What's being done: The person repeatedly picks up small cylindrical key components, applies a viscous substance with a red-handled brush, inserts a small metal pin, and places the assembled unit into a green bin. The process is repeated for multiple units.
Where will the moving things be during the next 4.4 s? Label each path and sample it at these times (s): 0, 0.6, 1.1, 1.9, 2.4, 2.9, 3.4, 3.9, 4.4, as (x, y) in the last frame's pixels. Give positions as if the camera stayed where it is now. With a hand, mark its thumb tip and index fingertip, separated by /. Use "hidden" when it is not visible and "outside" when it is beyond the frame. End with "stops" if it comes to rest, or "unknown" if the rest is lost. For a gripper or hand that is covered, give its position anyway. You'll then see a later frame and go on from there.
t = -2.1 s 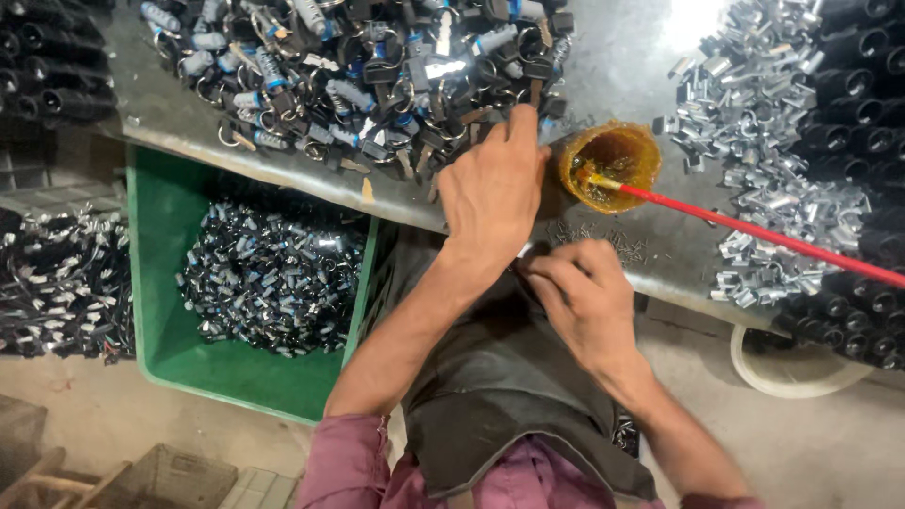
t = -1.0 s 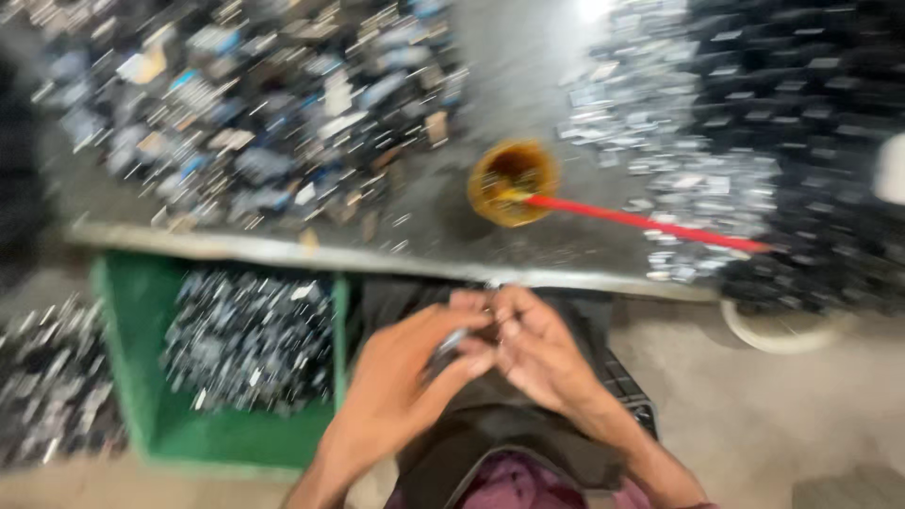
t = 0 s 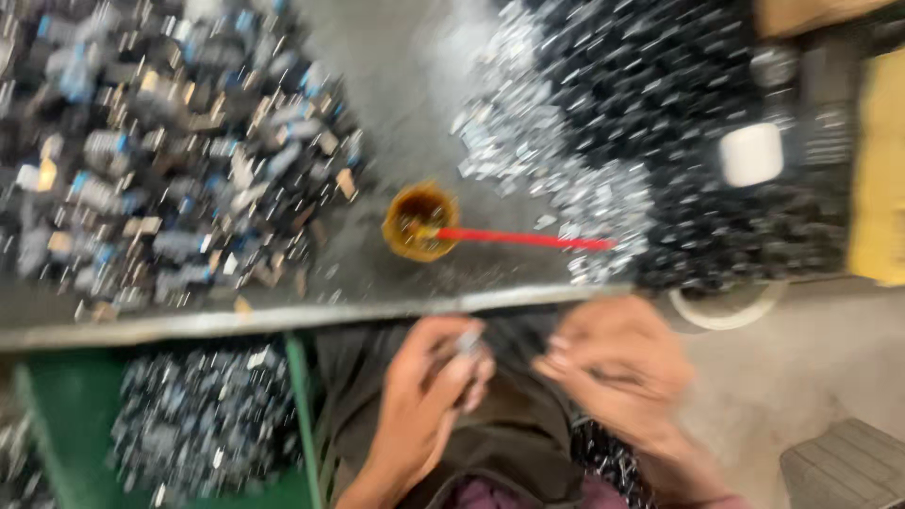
grey lock cylinder with key: (468, 344) (467, 350) (407, 269) hidden hidden hidden hidden hidden hidden
grey lock cylinder with key: hidden hidden hidden hidden hidden (340, 244) (384, 312) (421, 328) (418, 336)
left hand: (461, 368)/(464, 342) (454, 358)/(474, 338) (391, 279)/(403, 269) (264, 392)/(256, 388) unknown
right hand: (561, 343)/(579, 343) (476, 359)/(493, 331) (531, 224)/(535, 215) (470, 293)/(465, 264) (405, 318)/(409, 275) (447, 332)/(452, 326) (448, 334)/(453, 324) (436, 340)/(444, 327) (495, 284)/(514, 235)

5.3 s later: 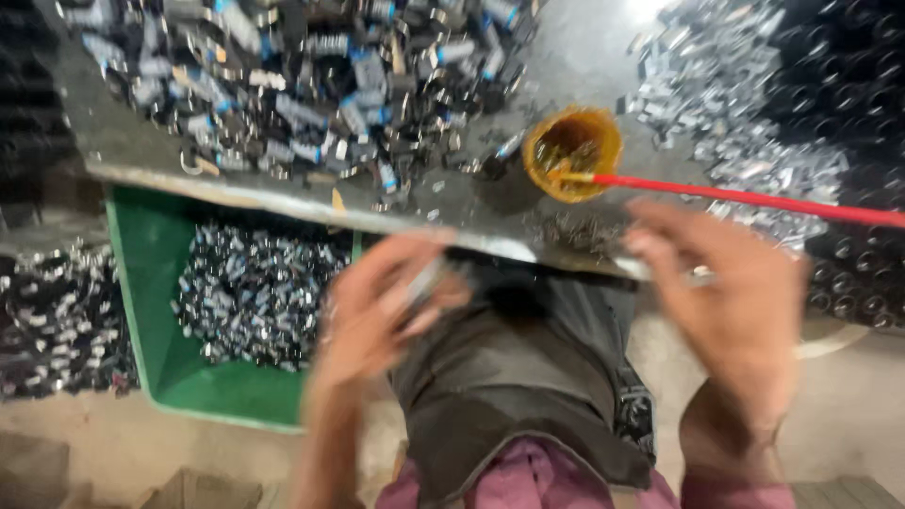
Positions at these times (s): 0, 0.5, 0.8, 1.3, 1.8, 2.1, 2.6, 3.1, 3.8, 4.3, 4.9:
red-handled brush: (733, 195) (733, 195) (733, 195) (733, 195) (733, 195) (733, 195) (717, 225) (712, 209) stops
grey lock cylinder with key: (506, 150) (444, 189) (399, 218) (504, 280) (514, 299) (509, 273) (529, 203) hidden hidden hidden hidden
grey lock cylinder with key: hidden hidden hidden hidden hidden hidden hidden hidden (383, 193) (441, 236) (505, 283)
left hand: (428, 272)/(454, 246) (509, 172)/(494, 153) (412, 222)/(419, 210) (496, 289)/(506, 273) (496, 300)/(517, 289) (496, 293)/(504, 267) (500, 222)/(521, 214) (375, 326)/(375, 310) (393, 208)/(370, 196) (380, 300)/(392, 281) (498, 300)/(506, 281)
right hand: (635, 237)/(641, 200) (561, 219)/(575, 204) (492, 262)/(502, 210) (518, 296)/(532, 286) (524, 315)/(547, 295) (673, 187)/(714, 144) (738, 207)/(735, 205) (580, 249)/(581, 216) (489, 268)/(483, 241) (528, 288)/(554, 298) (538, 309)/(543, 302)

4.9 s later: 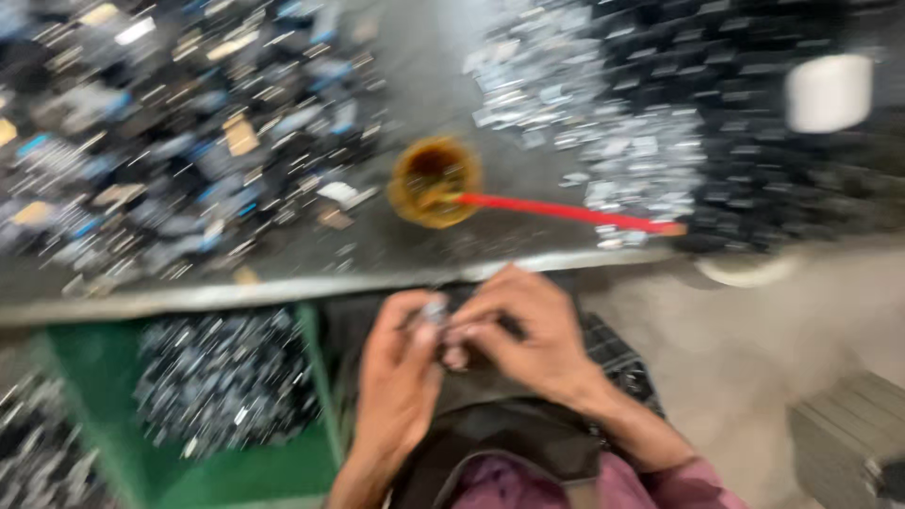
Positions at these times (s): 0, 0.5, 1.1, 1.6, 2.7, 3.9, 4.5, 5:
grey lock cylinder with key: (434, 310) (450, 315) (451, 323) (411, 297) hidden hidden hidden hidden
grey lock cylinder with key: hidden hidden hidden hidden hidden (400, 306) (432, 317) (419, 267)
left hand: (430, 328)/(436, 307) (440, 331)/(450, 315) (438, 338)/(453, 320) (403, 317)/(409, 295) (233, 331)/(221, 328) (396, 310)/(422, 281) (428, 332)/(437, 307) (405, 287)/(414, 266)
right hand: (464, 328)/(467, 320) (465, 324)/(473, 313) (468, 332)/(480, 317) (518, 239)/(544, 194) (448, 267)/(441, 235) (454, 315)/(453, 303) (452, 330)/(459, 318) (536, 217)/(561, 195)

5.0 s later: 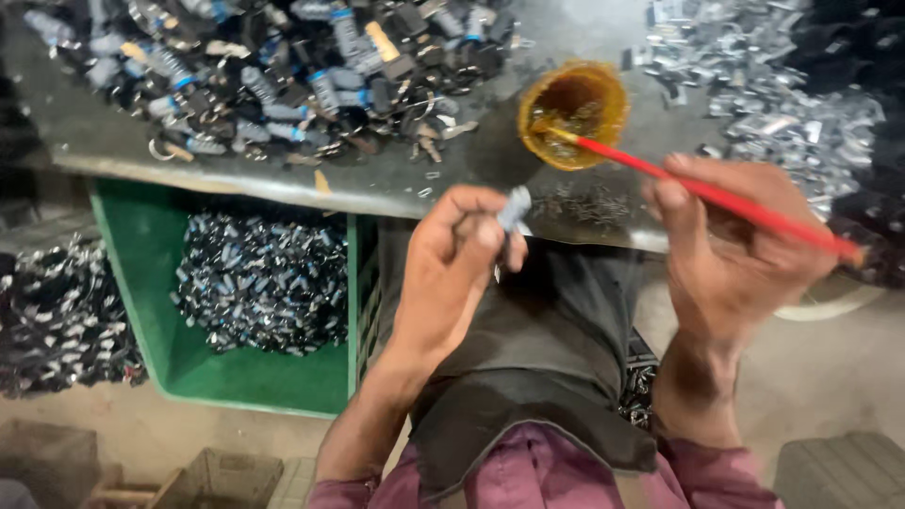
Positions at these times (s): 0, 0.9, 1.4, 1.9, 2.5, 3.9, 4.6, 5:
grey lock cylinder with key: (512, 212) (366, 253) (358, 261) (369, 272) (371, 282) (427, 259) (499, 259) (515, 263)
left hand: (494, 229)/(504, 209) (336, 276)/(378, 250) (327, 281)/(366, 259) (333, 288)/(373, 266) (341, 296)/(380, 275) (416, 272)/(425, 250) (486, 272)/(499, 254) (501, 280)/(516, 261)
right hand: (667, 185)/(706, 166) (534, 298)/(531, 281) (496, 264)/(487, 238) (461, 236)/(476, 217) (484, 202)/(481, 182) (500, 251)/(496, 208) (521, 273)/(533, 261) (523, 278)/(545, 275)

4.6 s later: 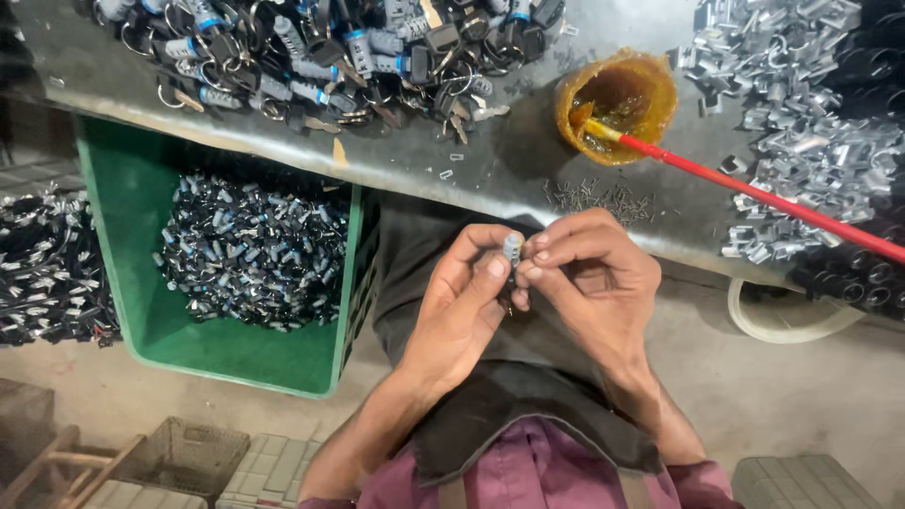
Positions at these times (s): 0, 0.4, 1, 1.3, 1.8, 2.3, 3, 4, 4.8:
grey lock cylinder with key: (513, 250) (531, 257) (540, 276) (515, 291) hidden hidden hidden hidden hidden
grey lock cylinder with key: hidden hidden hidden hidden hidden (385, 71) (493, 242) (492, 225) (528, 256)
left hand: (500, 263)/(513, 245) (515, 272)/(531, 255) (519, 283)/(537, 272) (495, 295)/(511, 290) (476, 139)/(475, 113) (419, 83)/(451, 68) (483, 221)/(525, 234) (489, 230)/(516, 197) (510, 267)/(528, 242)
right hand: (534, 268)/(548, 257) (535, 272)/(559, 272) (544, 291)/(568, 274) (523, 297)/(539, 263) (530, 228)/(543, 182) (524, 235)/(519, 207) (551, 261)/(565, 248) (540, 252)/(557, 247) (593, 263)/(637, 212)

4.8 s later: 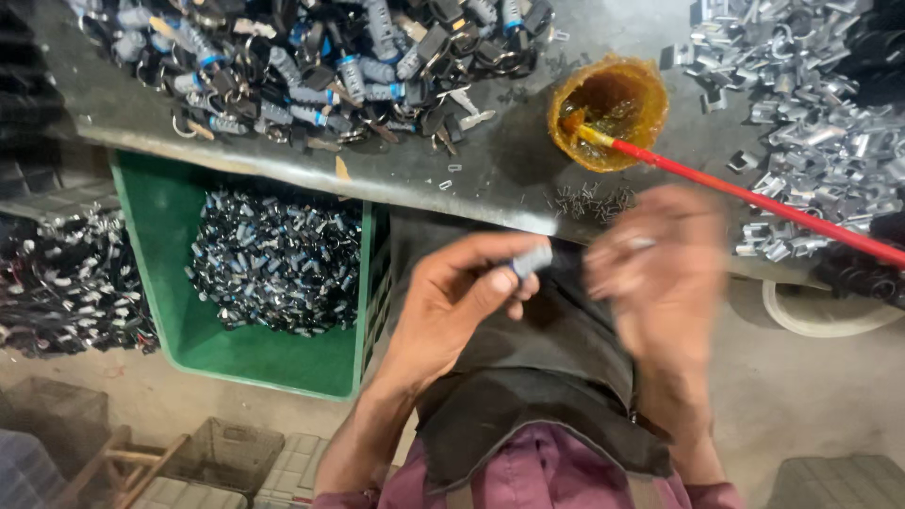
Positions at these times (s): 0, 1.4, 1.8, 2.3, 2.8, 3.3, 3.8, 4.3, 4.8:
red-handled brush: (738, 192) (738, 192) (738, 192) (738, 192) (738, 192) (738, 192) (751, 186) (781, 204) (755, 181)
grey lock cylinder with key: hidden hidden hidden (473, 224) (530, 265) (535, 266) (546, 196) (553, 173) hidden
left hand: (510, 275)/(529, 249) (400, 124)/(383, 93) (398, 129)/(394, 103) (446, 214)/(485, 224) (527, 285)/(545, 250) (525, 280)/(539, 262) (523, 216)/(537, 201) (520, 185)/(547, 177) (290, 274)/(272, 268)
right hand: (596, 268)/(640, 215) (524, 242)/(523, 200) (532, 245)/(541, 233) (577, 264)/(590, 255) (551, 286)/(568, 277) (550, 282)/(565, 273) (716, 171)/(734, 162) (793, 195)/(785, 186) (546, 242)/(547, 201)

